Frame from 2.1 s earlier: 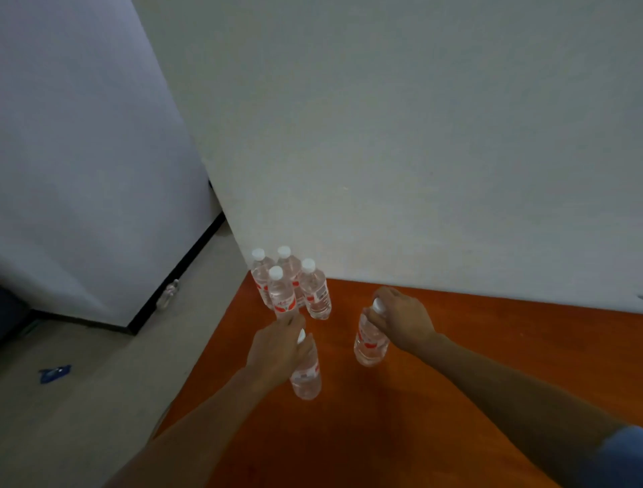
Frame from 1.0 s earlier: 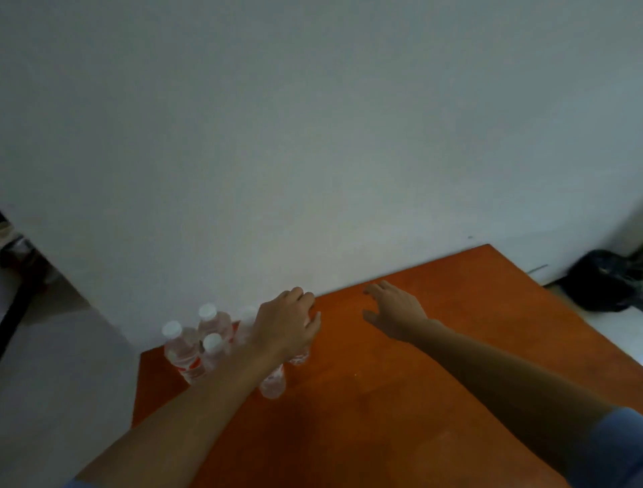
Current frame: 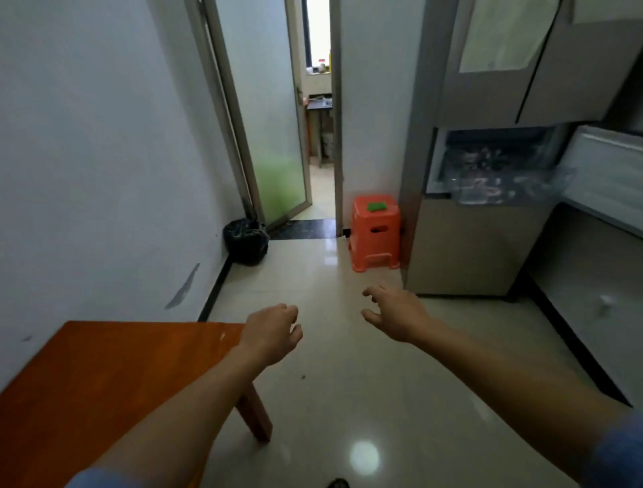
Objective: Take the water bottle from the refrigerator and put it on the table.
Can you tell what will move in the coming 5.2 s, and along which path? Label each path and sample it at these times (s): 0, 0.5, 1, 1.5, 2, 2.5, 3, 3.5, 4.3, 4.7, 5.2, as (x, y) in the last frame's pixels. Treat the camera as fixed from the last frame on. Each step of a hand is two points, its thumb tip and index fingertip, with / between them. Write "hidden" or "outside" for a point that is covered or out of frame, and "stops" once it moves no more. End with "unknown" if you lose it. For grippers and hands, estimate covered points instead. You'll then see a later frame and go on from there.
clear water bottle with red label: hidden hidden (480, 171) (480, 171) (480, 171) (475, 182) (489, 162) (477, 158) (501, 135) (484, 212) (465, 352)
clear water bottle with red label: hidden hidden hidden (477, 172) (477, 172) (477, 172) (478, 171) (487, 166) (544, 121) (516, 180) (443, 274)
left hand: (304, 321)/(295, 320) (406, 234)/(399, 233) (465, 186)/(460, 186) (486, 159)/(483, 160) (506, 167)/(504, 166) (508, 183)/(506, 181) (497, 159)/(492, 155) (485, 152)/(476, 153) (499, 115)/(489, 118) (469, 187)/(459, 192) (428, 323)/(422, 338)
right hand: (360, 310)/(362, 290) (459, 232)/(467, 223) (516, 189)/(523, 184) (526, 164)/(531, 161) (541, 154)/(546, 154) (533, 167)/(537, 168) (494, 167)/(492, 173) (502, 161)/(503, 167) (534, 108)/(539, 110) (496, 163)/(489, 164) (412, 262)/(409, 251)

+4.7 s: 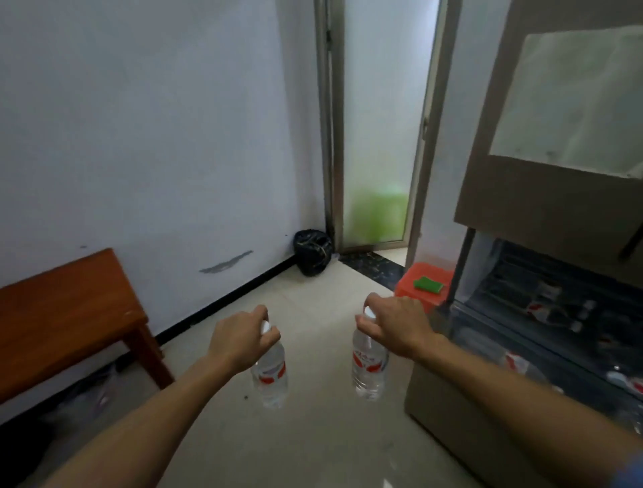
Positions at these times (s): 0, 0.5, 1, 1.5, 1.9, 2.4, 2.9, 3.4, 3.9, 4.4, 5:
clear water bottle with red label: (269, 369) outside outside outside outside outside outside outside hidden hidden hidden
clear water bottle with red label: (369, 359) (59, 400) outside outside outside outside outside outside hidden hidden hidden
left hand: (277, 324)/(263, 321) outside outside outside outside outside outside outside outside outside (170, 416)/(180, 406)
right hand: (356, 314)/(368, 308) (53, 363)/(77, 350) outside outside outside outside outside outside outside outside outside

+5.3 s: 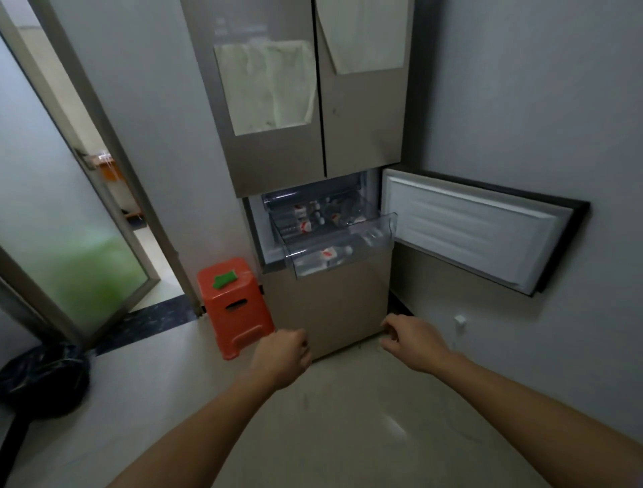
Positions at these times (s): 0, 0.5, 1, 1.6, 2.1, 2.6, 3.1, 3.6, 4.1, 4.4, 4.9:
clear water bottle with red label: hidden hidden hidden (350, 207) (350, 208) (339, 213) (311, 215) (304, 218) (313, 193) (305, 183) (264, 344)
clear water bottle with red label: hidden (336, 212) (336, 212) (336, 212) (336, 212) (336, 212) (336, 218) (344, 211) (350, 187) (330, 178) (295, 288)
left hand: (310, 347)/(304, 347) (308, 254)/(304, 256) (319, 227)/(315, 230) (314, 230)/(309, 238) (316, 233)/(313, 240) (311, 216)/(316, 221) (285, 217)/(285, 222) (286, 217)/(282, 221) (299, 181)/(293, 185) (281, 175)/(276, 181) (214, 338)/(202, 353)
right hand: (378, 337)/(381, 324) (352, 250)/(355, 243) (356, 206)/(360, 204) (340, 207)/(355, 200) (350, 207)/(357, 211) (353, 204)/(350, 211) (332, 226)/(338, 230) (350, 207)/(353, 214) (361, 163)/(367, 169) (332, 155)/(337, 158) (261, 274)/(258, 271)

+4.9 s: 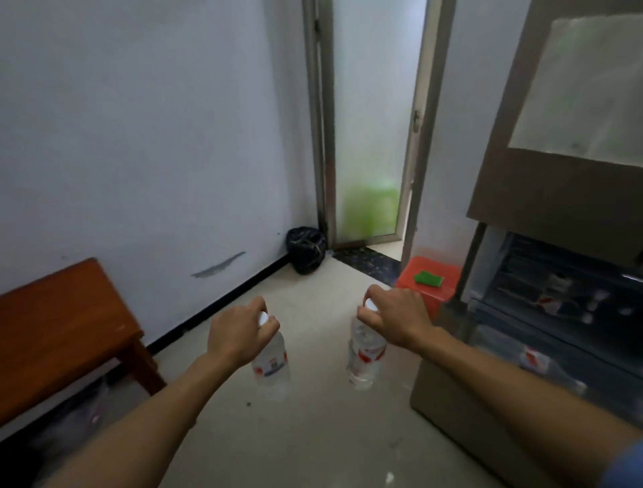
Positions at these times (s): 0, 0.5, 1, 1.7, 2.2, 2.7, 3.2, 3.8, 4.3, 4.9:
clear water bottle with red label: (270, 360) outside outside outside outside outside outside hidden hidden hidden
clear water bottle with red label: (367, 349) (35, 403) outside outside outside outside outside hidden hidden hidden
left hand: (274, 315)/(261, 316) outside outside outside outside outside outside (34, 348)/(39, 342) (242, 316)/(248, 312) (431, 319)/(430, 315)
right hand: (358, 305)/(368, 300) (63, 358)/(91, 347) outside outside outside outside outside (73, 361)/(94, 347) (267, 354)/(287, 351) (504, 367)/(524, 364)

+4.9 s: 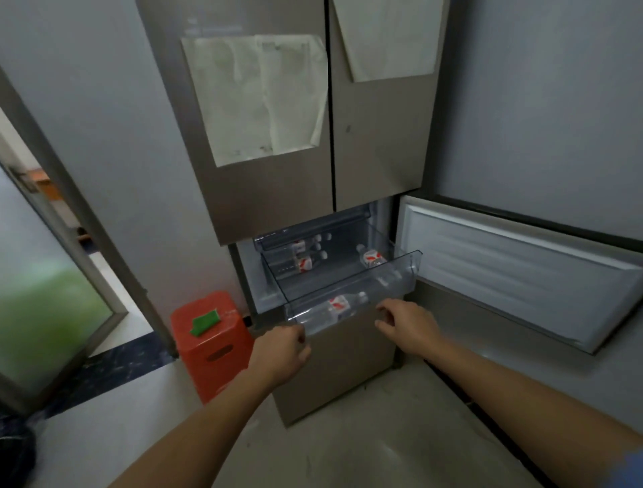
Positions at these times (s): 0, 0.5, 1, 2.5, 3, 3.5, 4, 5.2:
clear water bottle with red label: (374, 260) (374, 260) (371, 253) (323, 278) (322, 277) (330, 268) (351, 266) hidden
clear water bottle with red label: (298, 266) (298, 266) (298, 266) (298, 266) (301, 268) (329, 261) (356, 237) hidden
left hand: (309, 344)/(303, 342) (330, 278)/(324, 281) (333, 277)/(326, 287) (294, 275)/(291, 282) (295, 274)/(293, 283) (310, 262)/(305, 268) (316, 248)/(308, 258) unknown
right hand: (374, 321)/(375, 307) (375, 250)/(379, 244) (369, 260)/(379, 252) (321, 250)/(326, 261) (323, 256)/(327, 262) (349, 241)/(352, 250) (366, 207)/(368, 211) unknown

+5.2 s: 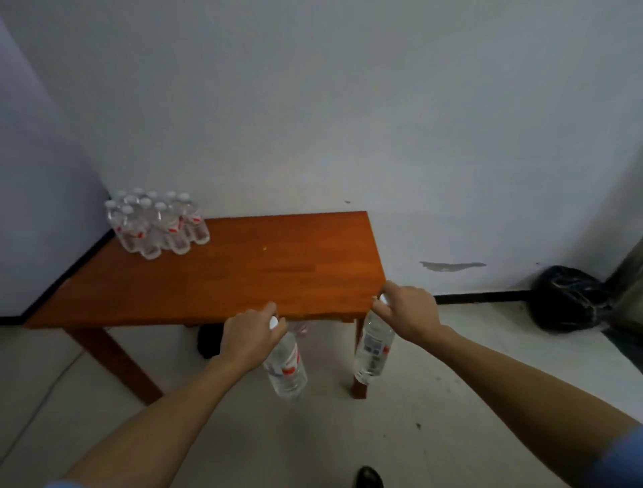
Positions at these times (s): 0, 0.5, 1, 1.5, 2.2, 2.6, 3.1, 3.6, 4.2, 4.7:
clear water bottle with red label: (284, 362) (209, 272) (164, 230) (171, 204) (155, 200) (155, 200) hidden hidden hidden hidden
clear water bottle with red label: (374, 344) (267, 248) (209, 221) (198, 201) (179, 199) (179, 199) hidden hidden hidden hidden
left hand: (285, 316)/(274, 322) (199, 257)/(190, 262) (173, 224)/(168, 224) (178, 200)/(180, 197) (164, 199)/(168, 196) (199, 203)/(201, 202) (290, 312)/(296, 308) outside outside unknown
right hand: (365, 296)/(382, 298) (260, 229)/(271, 228) (213, 208)/(223, 209) (201, 195)/(210, 195) (197, 201)/(203, 192) (236, 211)/(248, 206) (328, 372)/(358, 369) outside unknown

